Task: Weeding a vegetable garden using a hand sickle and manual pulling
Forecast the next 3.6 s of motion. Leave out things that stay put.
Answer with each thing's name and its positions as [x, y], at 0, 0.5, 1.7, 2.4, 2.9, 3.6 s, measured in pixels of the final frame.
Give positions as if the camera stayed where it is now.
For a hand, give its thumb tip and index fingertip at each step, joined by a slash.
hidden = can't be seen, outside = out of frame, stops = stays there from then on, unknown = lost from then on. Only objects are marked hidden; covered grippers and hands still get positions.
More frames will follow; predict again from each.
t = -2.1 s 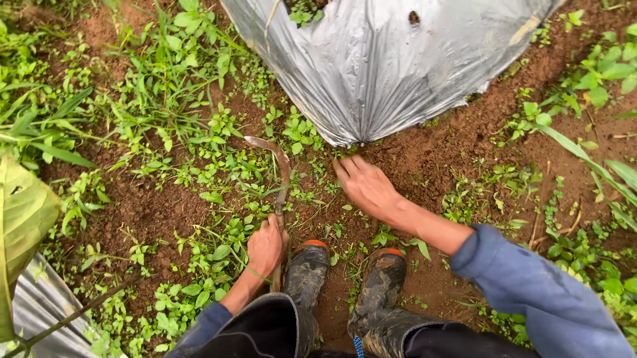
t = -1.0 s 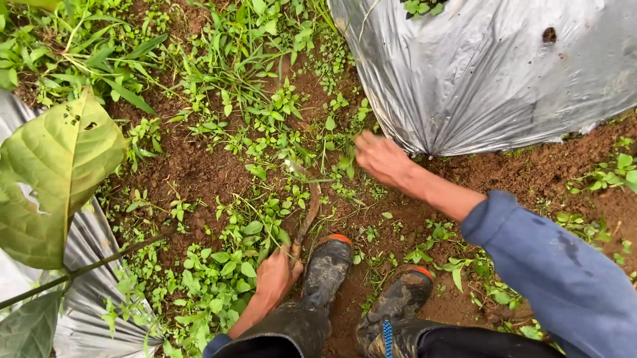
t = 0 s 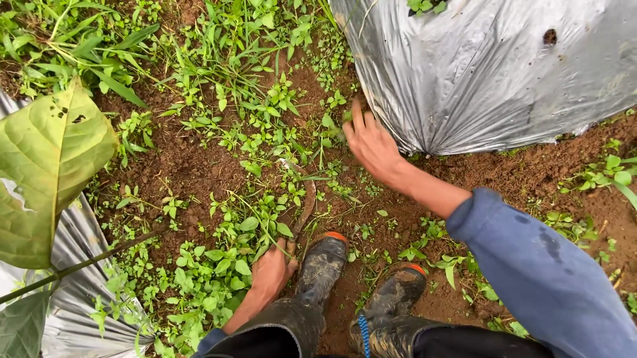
left hand: [292, 261]/[285, 249] [293, 260]/[286, 251] [299, 258]/[291, 245] [304, 256]/[293, 241] [304, 256]/[294, 245] [298, 252]/[296, 249]
right hand: [364, 137]/[353, 122] [382, 201]/[374, 201] [378, 150]/[373, 151] [394, 169]/[390, 162] [408, 180]/[398, 169] [376, 195]/[366, 181]

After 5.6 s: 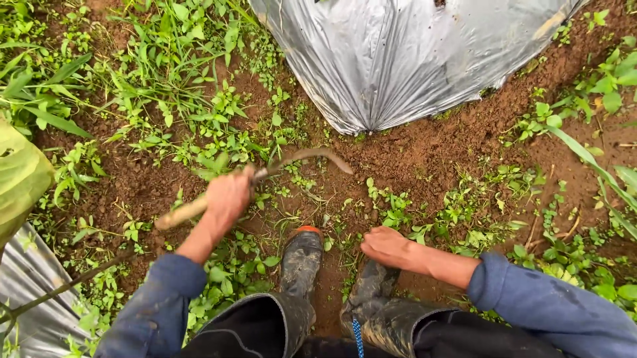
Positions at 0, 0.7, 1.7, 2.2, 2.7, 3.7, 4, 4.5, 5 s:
hand sickle with wooden handle: [259, 175] [252, 171] [255, 161] [222, 167] [314, 177] [332, 168] [351, 187] [364, 182] [366, 212]
left hand: [249, 182]/[243, 184] [241, 171]/[242, 173] [239, 166]/[246, 164] [228, 183]/[223, 180] [314, 176]/[327, 183] [333, 170]/[347, 178] [347, 184]/[364, 197] [367, 181]/[382, 192] [374, 216]/[378, 223]
right hand: [364, 251]/[375, 253] [361, 252]/[371, 251] [365, 250]/[375, 252] [367, 245]/[366, 241] [376, 241]/[375, 238] [386, 245]/[390, 244] [393, 228]/[403, 238] [415, 230]/[417, 231] [420, 214]/[425, 216]

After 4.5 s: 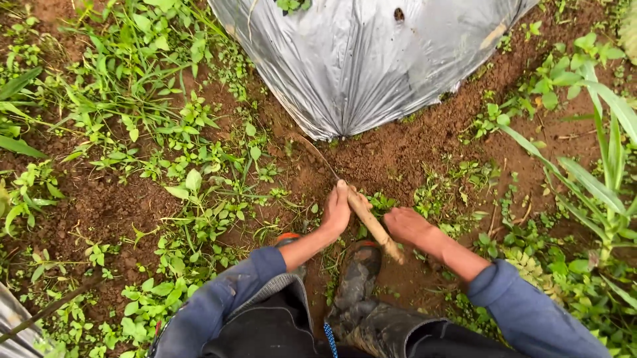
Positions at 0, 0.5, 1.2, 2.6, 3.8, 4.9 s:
hand sickle with wooden handle: [342, 187] [347, 216] [351, 210] [461, 184] [462, 185] [481, 147]
left hand: [346, 186]/[361, 196] [354, 219]/[359, 226] [353, 222]/[354, 225] [448, 198]/[440, 198] [444, 212]/[433, 211] [461, 172]/[452, 172]
right hand: [393, 230]/[395, 231] [396, 214]/[401, 216] [388, 216]/[397, 215] [616, 139]/[636, 132] [588, 150]/[624, 142] [626, 154]/outside

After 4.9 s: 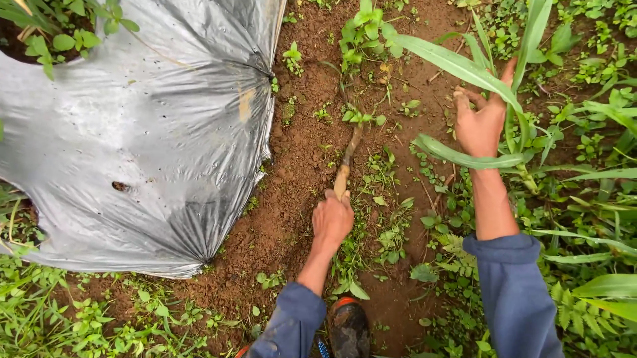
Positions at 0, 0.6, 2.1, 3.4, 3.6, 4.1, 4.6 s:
hand sickle with wooden handle: [346, 162] [363, 189] [357, 89] [386, 73] [378, 82] [381, 109] [332, 41]
left hand: [343, 198]/[339, 200] [363, 229]/[358, 231] [350, 118]/[343, 128] [375, 106]/[365, 120] [374, 112]/[364, 127] [377, 150]/[368, 164] [329, 100]/[324, 107]
right hand: [458, 95]/[515, 58] [455, 104]/[505, 68] [434, 107]/[439, 97] [439, 108]/[448, 100] [438, 113]/[447, 105] [421, 116]/[433, 106] [408, 118]/[414, 102]

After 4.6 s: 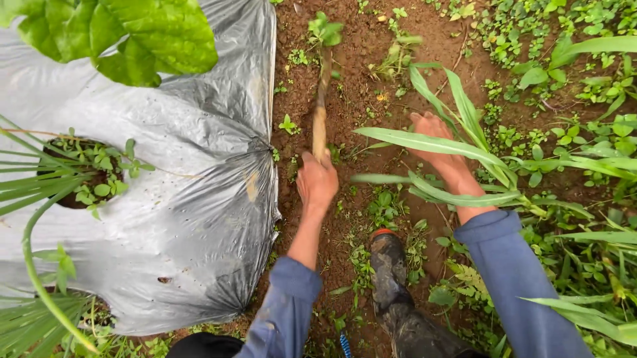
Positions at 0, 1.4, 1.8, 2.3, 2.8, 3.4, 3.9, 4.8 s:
hand sickle with wooden handle: [320, 106] [315, 189] [315, 210] [316, 242] [326, 226] [319, 270] [325, 253] [296, 267]
left hand: [325, 161]/[322, 164] [322, 243]/[323, 246] [322, 263]/[321, 267] [322, 295]/[319, 297] [324, 280]/[322, 282] [322, 320]/[317, 323] [324, 312]/[320, 310] [284, 344]/[276, 308]
right hand: [409, 147]/[414, 129] [384, 161]/[393, 144] [371, 172]/[383, 155] [369, 181]/[380, 173] [363, 185]/[368, 171] [361, 193]/[361, 183] [370, 206]/[365, 192] [348, 243]/[348, 227]

